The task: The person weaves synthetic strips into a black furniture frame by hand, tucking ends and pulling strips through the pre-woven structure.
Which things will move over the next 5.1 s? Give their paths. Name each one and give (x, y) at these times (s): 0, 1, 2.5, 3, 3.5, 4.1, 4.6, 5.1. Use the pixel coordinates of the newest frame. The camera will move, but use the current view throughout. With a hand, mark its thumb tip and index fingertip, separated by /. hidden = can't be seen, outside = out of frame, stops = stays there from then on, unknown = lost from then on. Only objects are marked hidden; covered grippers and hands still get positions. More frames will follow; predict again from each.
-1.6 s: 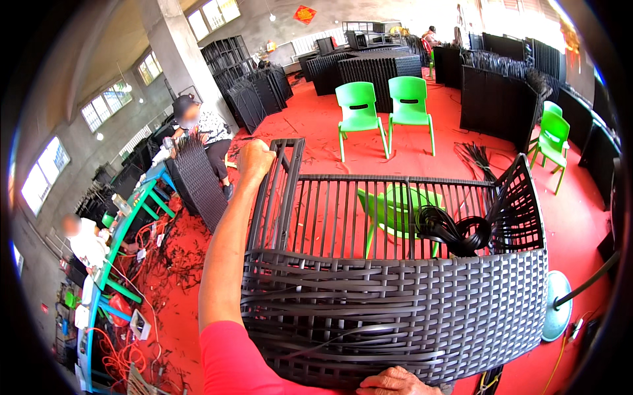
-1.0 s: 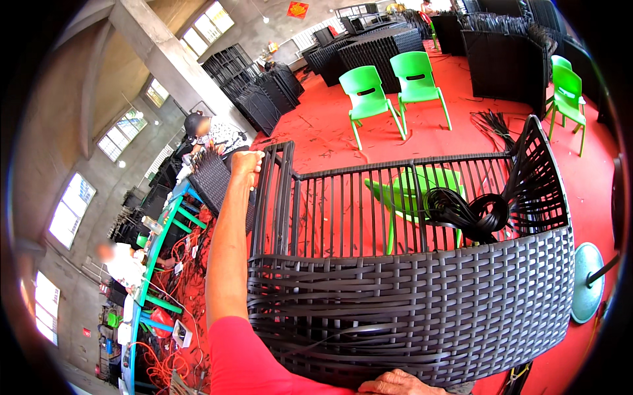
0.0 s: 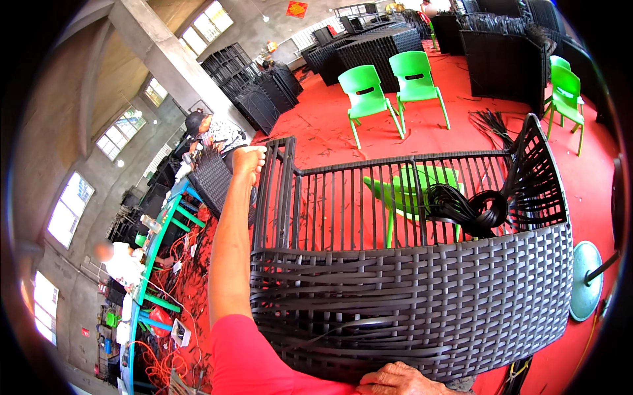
left hand: (261, 151)/(265, 148) (269, 142)/(271, 149) (283, 136)/(281, 145) (293, 146)/(282, 156) (293, 147)/(279, 154) (294, 146)/(279, 153) (286, 141)/(280, 153) (282, 140)/(280, 143)
right hand: outside/(363, 389) outside/(361, 391) (281, 163)/(285, 167) (297, 155)/(279, 165) (284, 173)/(282, 171) (282, 190)/(284, 189) (273, 186)/(277, 178) (271, 190)/(275, 181)

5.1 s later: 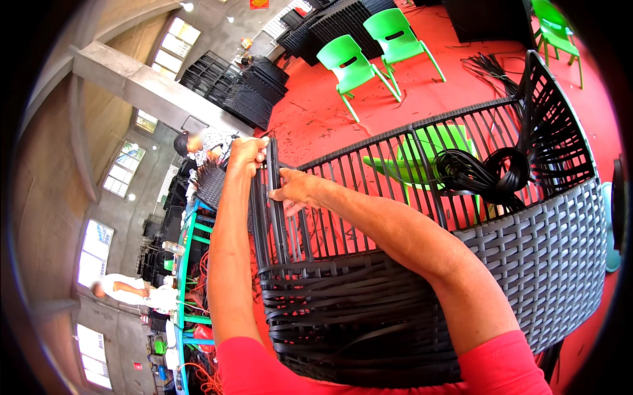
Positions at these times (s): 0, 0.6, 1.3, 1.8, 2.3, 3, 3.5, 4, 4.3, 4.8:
left hand: (267, 138)/(265, 142) (272, 134)/(266, 144) (272, 135)/(268, 144) (270, 139)/(269, 143) (250, 147)/(253, 155) (257, 140)/(255, 147) (248, 149)/(252, 153) (260, 158)/(251, 164) (255, 155)/(251, 160) (257, 146)/(256, 150)
right hand: (266, 196)/(270, 183) (284, 150)/(275, 159) (276, 131)/(267, 140) (275, 127)/(268, 138) (269, 133)/(266, 140) (264, 137)/(255, 142) (268, 135)/(259, 145) (268, 131)/(265, 144) (264, 132)/(264, 148) (268, 129)/(274, 138)

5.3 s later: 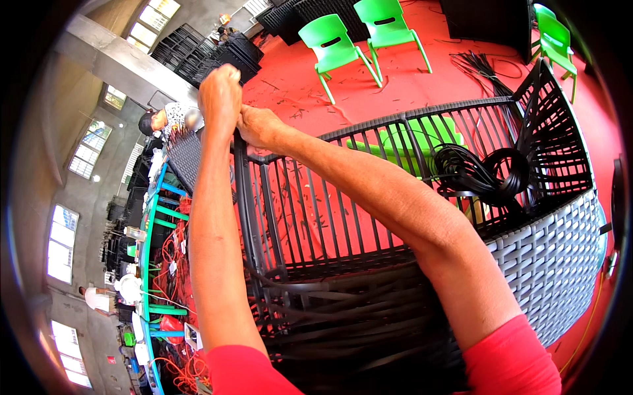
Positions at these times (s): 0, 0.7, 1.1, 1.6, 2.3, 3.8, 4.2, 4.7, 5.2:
left hand: (233, 71)/(233, 75) (222, 134)/(217, 135) (222, 125)/(222, 127) (232, 116)/(231, 116) (214, 158)/(214, 152) (223, 142)/(218, 143) (221, 140)/(217, 142) (220, 131)/(216, 138) (225, 123)/(226, 131)
right hand: (232, 116)/(237, 118) (239, 106)/(245, 118) (237, 105)/(245, 112) (238, 106)/(248, 108) (242, 109)/(234, 112) (242, 122)/(234, 117) (242, 122)/(233, 116) stops

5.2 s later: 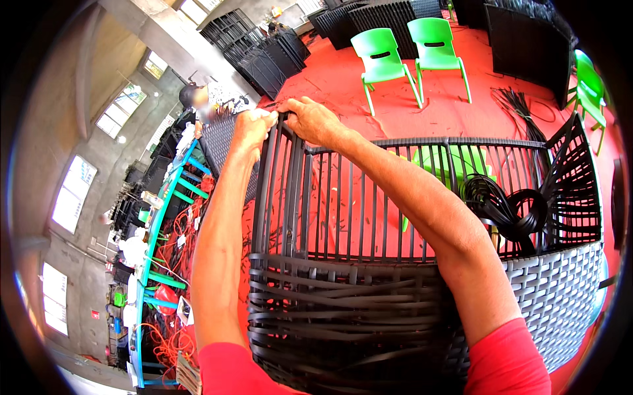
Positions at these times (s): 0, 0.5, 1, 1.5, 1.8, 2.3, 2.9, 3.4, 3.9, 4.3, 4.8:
long black synthetic rattan strip: hidden hidden hidden (391, 386) (398, 387) outside outside outside outside outside outside
left hand: (274, 114)/(273, 122) (274, 159)/(268, 140) (280, 262)/(267, 228) (351, 390)/(351, 390) (365, 390)/(370, 392) (328, 394)/(334, 393) outside/(278, 394) outside outside outside (405, 381)/(412, 374)
right hand: (284, 116)/(277, 111) (293, 120)/(278, 112) (334, 165)/(323, 135) outside outside outside outside outside outside outside/(486, 394) (447, 394)/(452, 386)

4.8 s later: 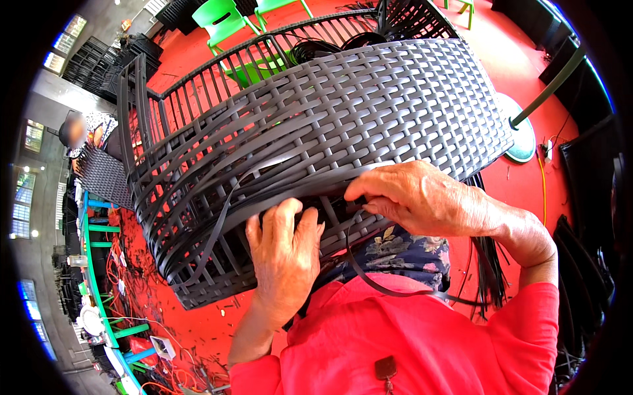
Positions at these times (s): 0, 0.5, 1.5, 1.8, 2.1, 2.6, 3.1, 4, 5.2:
long black synthetic rattan strip: (425, 294) (475, 312) (466, 173) (424, 199) (463, 186) (439, 201) (264, 254) (234, 256) (230, 251)
left hand: (316, 230)/(313, 212) (323, 221)/(326, 204) (286, 248)/(280, 238) (286, 245)/(278, 224) (285, 242)/(279, 218) (278, 238)/(275, 232) (250, 260)/(248, 256) (221, 262)/(220, 265) (223, 261)/(221, 253)
right hand: (369, 211)/(365, 196) (346, 211)/(344, 189) (313, 236)/(319, 228) (320, 234)/(320, 227) (319, 223)/(329, 213) (302, 225)/(306, 212) (280, 249)/(286, 237) (259, 253)/(247, 237) (238, 248)/(241, 237)

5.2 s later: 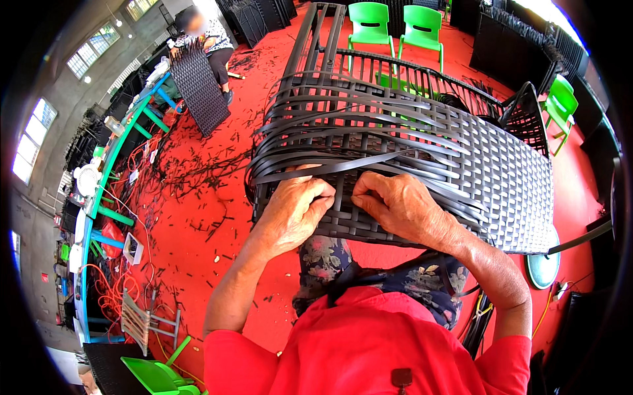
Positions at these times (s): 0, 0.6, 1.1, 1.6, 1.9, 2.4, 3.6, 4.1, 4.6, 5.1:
long black synthetic rattan strip: (343, 198) (302, 189) (310, 190) (273, 177) (274, 179) (281, 189) (295, 201) (298, 203) (295, 203) (291, 200)
left hand: (330, 203)/(329, 196) (284, 186)/(278, 190) (291, 192)/(293, 182) (249, 171)/(248, 177) (256, 181)/(259, 173) (261, 194)/(262, 176) (271, 206)/(275, 190) (272, 211)/(276, 195) (272, 211)/(275, 195) (281, 201)/(275, 203)
right hand: (357, 200)/(363, 194) (328, 193)/(327, 186) (325, 194)/(335, 196) (304, 184)/(297, 171) (285, 182)/(299, 191) (295, 189)/(312, 198) (310, 201)/(321, 207) (315, 203)/(331, 211) (314, 202)/(325, 208) (304, 205)/(304, 189)

